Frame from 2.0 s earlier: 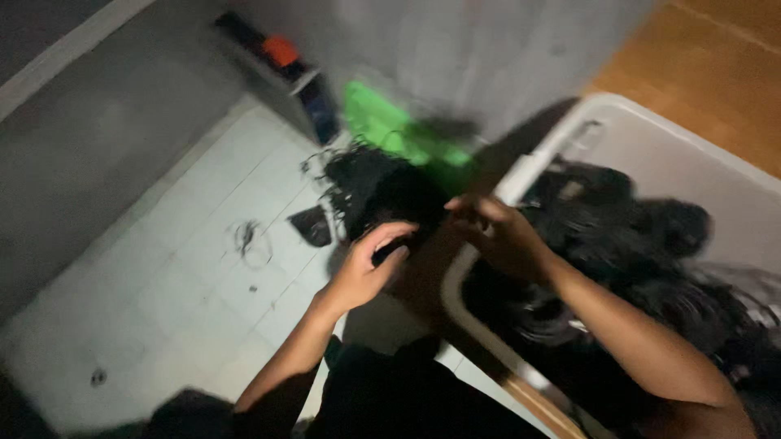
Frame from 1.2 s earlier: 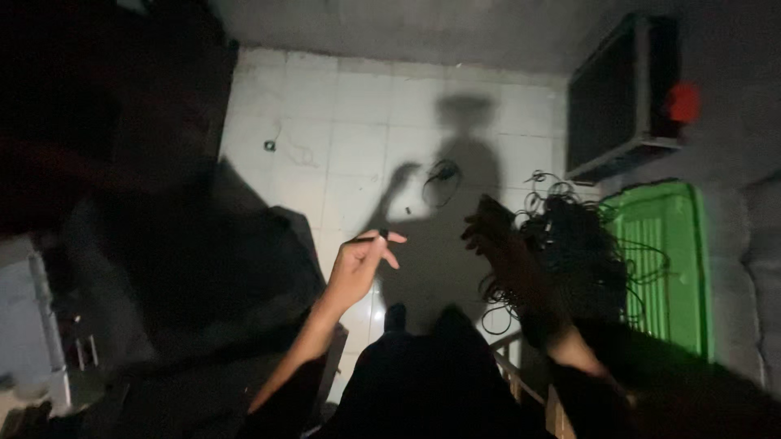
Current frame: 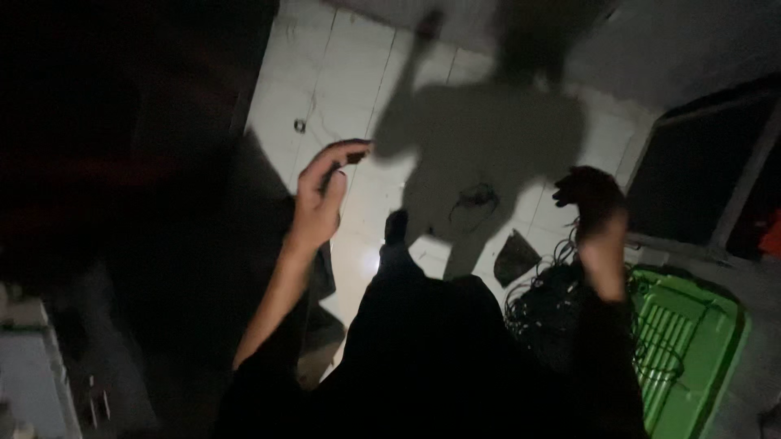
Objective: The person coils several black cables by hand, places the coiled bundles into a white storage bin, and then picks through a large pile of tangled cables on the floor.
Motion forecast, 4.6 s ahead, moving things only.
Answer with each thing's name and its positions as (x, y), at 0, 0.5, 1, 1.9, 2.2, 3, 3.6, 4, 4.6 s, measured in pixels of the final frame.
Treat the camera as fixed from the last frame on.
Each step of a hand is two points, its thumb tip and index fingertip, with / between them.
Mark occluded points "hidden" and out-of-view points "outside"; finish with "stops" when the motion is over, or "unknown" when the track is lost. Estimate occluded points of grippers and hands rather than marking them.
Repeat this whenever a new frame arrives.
coiled black microphone cable: hidden hidden hidden hidden hidden hidden (712, 383) outside outside
left hand: (345, 171)/(362, 149) (540, 118)/(562, 107) outside outside (766, 397)/(748, 395) (620, 340)/(613, 327) (657, 358)/(656, 359) (655, 391)/(698, 423) outside
right hand: (579, 187)/(566, 175) (680, 216)/(678, 203) outside outside outside (601, 369)/(596, 364) outside outside outside

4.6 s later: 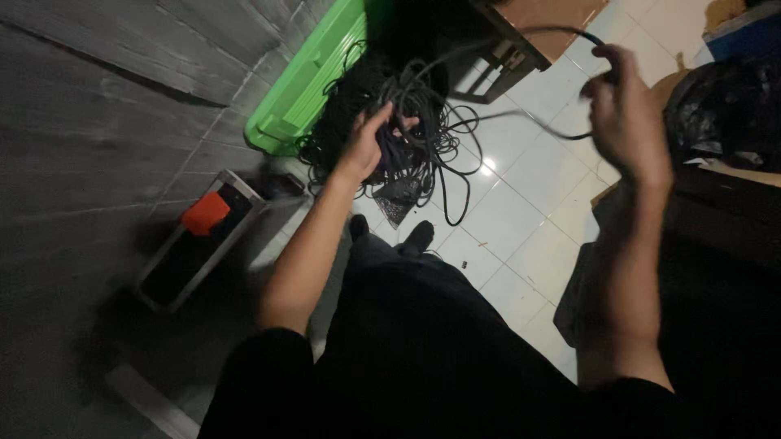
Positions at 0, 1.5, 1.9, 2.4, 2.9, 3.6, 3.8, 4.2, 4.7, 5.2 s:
coiled black microphone cable: (425, 112) (401, 108) (556, 148) (692, 116) (683, 108) (767, 64) (768, 47) outside outside outside
left hand: (388, 106)/(399, 107) (355, 99)/(332, 121) (538, 136)/(533, 126) (743, 68)/(699, 98) (718, 107)/(680, 123) outside outside outside outside outside
right hand: (601, 88)/(602, 52) (436, 92)/(441, 101) (608, 157)/(606, 160) (633, 227)/(574, 209) (749, 178)/(749, 162) outside outside outside outside outside

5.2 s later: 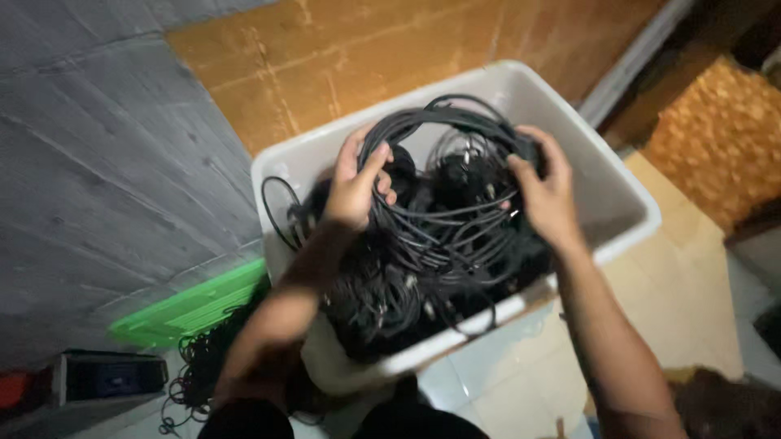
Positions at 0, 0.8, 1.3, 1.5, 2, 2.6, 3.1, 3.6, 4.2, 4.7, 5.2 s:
coiled black microphone cable: (447, 180) (441, 263) (453, 255) (453, 255) hidden hidden hidden hidden hidden hidden hidden
left hand: (382, 150)/(378, 129) (399, 272)/(396, 249) (434, 425)/(421, 399) outside outside outside outside outside outside (106, 402)/(117, 395) (158, 402)/(167, 395)
right hand: (513, 161)/(520, 134) (450, 237)/(439, 219) (469, 372)/(460, 357) (446, 393)/(434, 383) outside outside (94, 376)/(94, 372) (48, 395)/(56, 387) outside (145, 425)/(167, 423) (193, 377)/(228, 377)

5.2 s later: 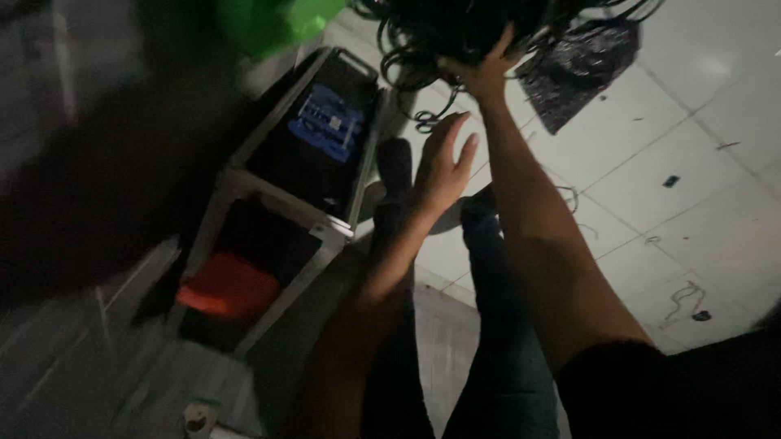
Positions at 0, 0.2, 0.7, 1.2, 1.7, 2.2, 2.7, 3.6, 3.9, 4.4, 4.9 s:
tangled black cable bundle: (470, 30) (479, 43) (698, 192) hidden hidden hidden hidden hidden hidden hidden hidden
left hand: (474, 137)/(468, 115) (477, 140)/(467, 117) (551, 343)/(526, 261) unknown
right hand: (435, 59)/(516, 9) (474, 47)/(512, 21) (689, 282)/outside unknown

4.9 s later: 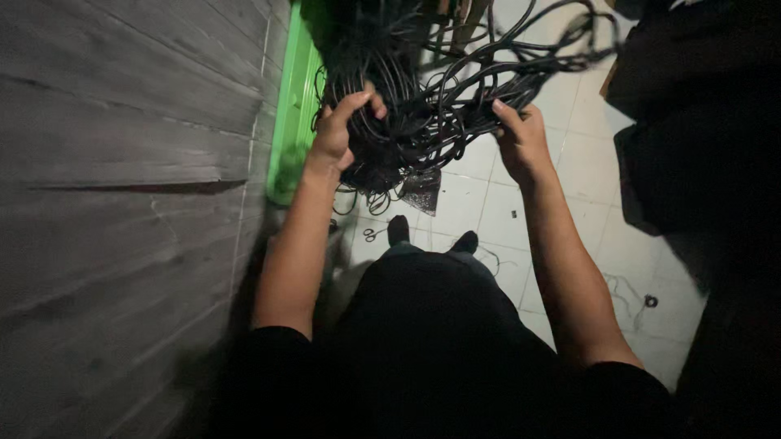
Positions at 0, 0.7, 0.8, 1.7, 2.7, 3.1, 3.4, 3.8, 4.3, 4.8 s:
tangled black cable bundle: (421, 112) (503, 131) (504, 131) (413, 127) (209, 83) (358, 83) (466, 119) (466, 120) (402, 100) (389, 86)
left hand: (362, 96)/(367, 96) (484, 118)/(498, 121) (488, 122)/(505, 124) (383, 118)/(402, 107) (230, 61)/(221, 56) (359, 94)/(377, 79) (467, 117)/(473, 108) (460, 130)/(471, 114) (389, 167)/(425, 129) (408, 100)/(427, 73)
right hand: (498, 102)/(490, 99) (522, 87)/(542, 99) (528, 89)/(553, 109) (444, 156)/(433, 162) (563, 141)/(562, 128) (560, 115)/(557, 105) (492, 111)/(481, 84) (507, 122)/(507, 79) (440, 141)/(417, 150) (442, 156)/(433, 165)

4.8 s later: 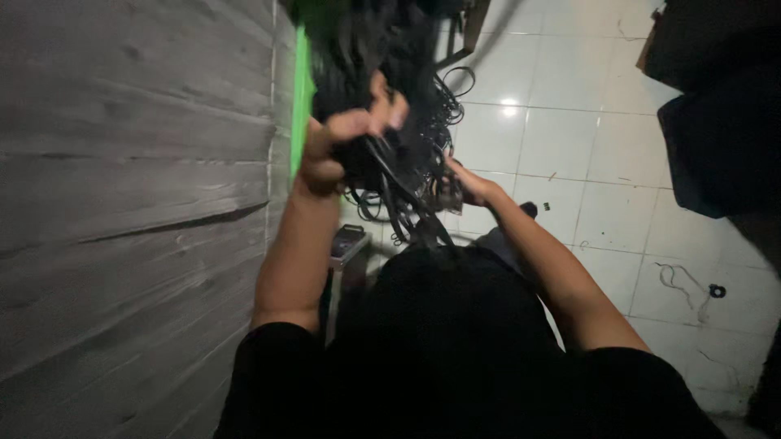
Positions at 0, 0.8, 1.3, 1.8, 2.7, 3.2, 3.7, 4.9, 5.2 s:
tangled black cable bundle: (376, 104) outside outside outside outside outside outside outside outside
left hand: (359, 136)/(369, 111) outside outside outside outside outside outside outside outside
right hand: (450, 159)/(443, 168) (756, 52)/(764, 39) outside outside outside outside outside outside outside

